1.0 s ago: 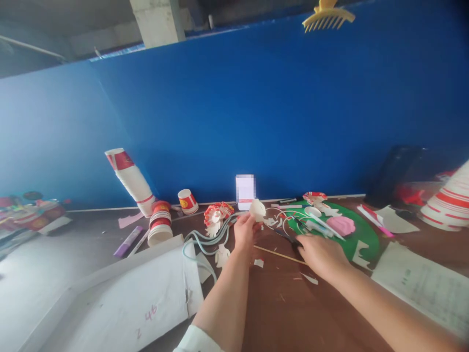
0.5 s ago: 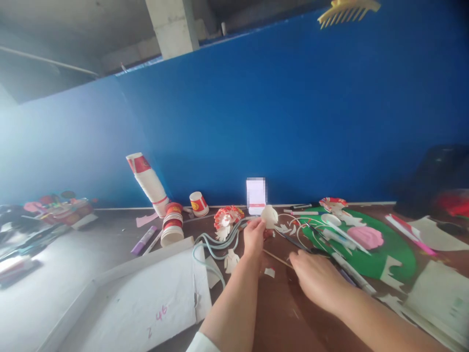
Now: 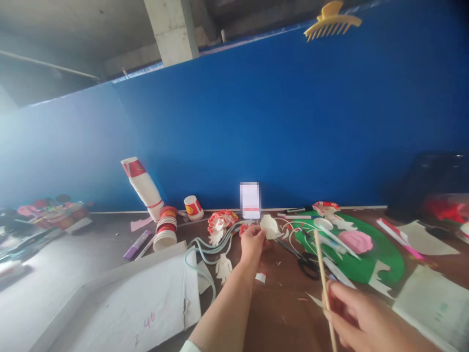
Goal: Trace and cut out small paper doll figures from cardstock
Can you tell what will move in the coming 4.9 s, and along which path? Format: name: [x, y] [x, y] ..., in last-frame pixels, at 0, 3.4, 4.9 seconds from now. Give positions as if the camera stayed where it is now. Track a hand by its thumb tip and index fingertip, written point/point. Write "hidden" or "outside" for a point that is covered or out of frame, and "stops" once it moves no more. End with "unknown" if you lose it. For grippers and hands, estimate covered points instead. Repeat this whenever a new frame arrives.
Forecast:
rounded paper doll cutout: [270, 227] [270, 258] [270, 258]
wooden stick: [325, 288] [278, 294] [278, 294]
left hand: [266, 229]/[267, 230] [188, 324]/[199, 303] unknown

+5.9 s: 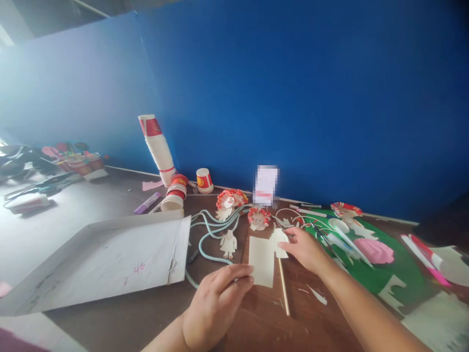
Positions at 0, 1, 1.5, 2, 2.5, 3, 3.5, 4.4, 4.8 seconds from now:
rounded paper doll cutout: [279, 242] [287, 235] [280, 244] [281, 245] [282, 245] [280, 253] stops
small cardstock rectangle: [262, 261] [280, 256] stops
left hand: [244, 283]/[253, 281] [271, 272]/[272, 275] [276, 277]/[276, 279] [279, 282]/[275, 279] [275, 290]/[274, 282] [276, 293]/[276, 281] [274, 292]/[276, 280] [272, 290]/[271, 283] [277, 288]/[275, 281]
right hand: [280, 242]/[281, 235] [297, 237]/[298, 248] [290, 238]/[289, 233] [293, 239]/[288, 237] [293, 239]/[290, 231] [289, 248]/[283, 246] [288, 247]/[283, 255] stops

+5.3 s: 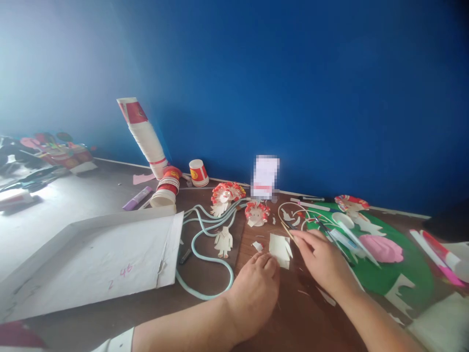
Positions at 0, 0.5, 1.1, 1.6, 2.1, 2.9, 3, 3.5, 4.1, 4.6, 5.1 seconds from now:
rounded paper doll cutout: [281, 248] [280, 249] [281, 248] [280, 249] [281, 249] [281, 247] [284, 246] [379, 224] [467, 212] [289, 318] hidden
flattened red and white paper cup sheet: [459, 260] [459, 260] [459, 260] [459, 260] [459, 260] [459, 260] [459, 260] [459, 260] [467, 192] [280, 267] hidden
left hand: [277, 283]/[278, 268] [277, 283]/[278, 268] [276, 284]/[276, 273] [276, 284]/[276, 274] [273, 279]/[280, 272] [271, 277]/[285, 267] [271, 276]/[286, 267] [265, 268]/[286, 255] [264, 258]/[279, 248] [248, 275]/[271, 263] [227, 240]/[222, 236]
right hand: [298, 237]/[290, 234] [297, 248]/[283, 243] [301, 246]/[290, 243] [304, 257]/[286, 252] [300, 257]/[292, 260] [292, 245]/[289, 236] [294, 245]/[291, 236] [403, 223]/[383, 222] outside [296, 286]/[289, 293] unknown

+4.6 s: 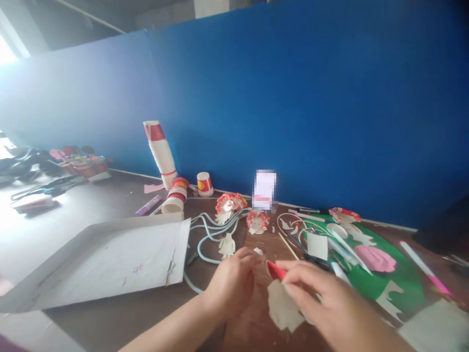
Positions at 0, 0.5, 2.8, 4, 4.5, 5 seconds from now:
paper doll template with arms and legs: [227, 245] [228, 241] [231, 243] [228, 235] [263, 269] [279, 265]
flattened red and white paper cup sheet: [278, 272] hidden [294, 244] [263, 280] [271, 282] [272, 275]
left hand: [249, 272]/[269, 262] [230, 244]/[225, 241] [231, 251]/[228, 241] [223, 236]/[225, 236] [261, 262]/[260, 265] [265, 243]/[260, 239]

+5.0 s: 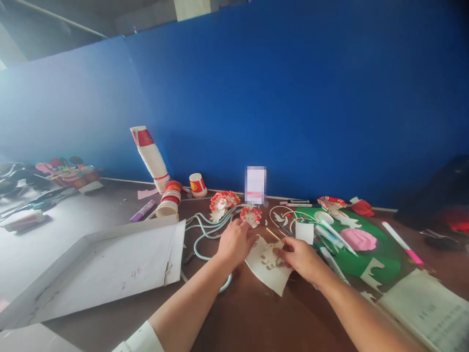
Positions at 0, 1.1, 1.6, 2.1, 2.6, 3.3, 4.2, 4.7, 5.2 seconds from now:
flattened red and white paper cup sheet: [268, 267] [272, 258] [268, 254] [265, 253] stops
left hand: [257, 237]/[253, 234] [265, 251]/[264, 252] [264, 265]/[261, 262] [264, 270]/[262, 268] [264, 269]/[263, 268] [266, 274]/[268, 262] [268, 269]/[268, 263] [267, 270]/[268, 260] [267, 271]/[270, 259]
right hand: [273, 250]/[274, 253] [282, 255]/[276, 243] [284, 255]/[278, 240] [284, 252]/[275, 238] [281, 253]/[275, 240] [280, 252]/[278, 238] [286, 253]/[291, 263] stops

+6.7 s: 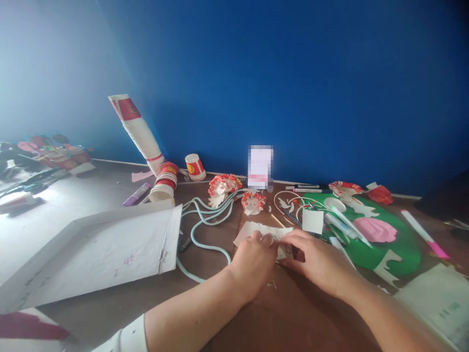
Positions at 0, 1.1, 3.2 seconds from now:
left hand: [269, 260]/[275, 246] [269, 257]/[273, 244] [276, 269]/[279, 261]
right hand: [287, 259]/[279, 247] [286, 251]/[276, 242] [308, 245]/[300, 256]

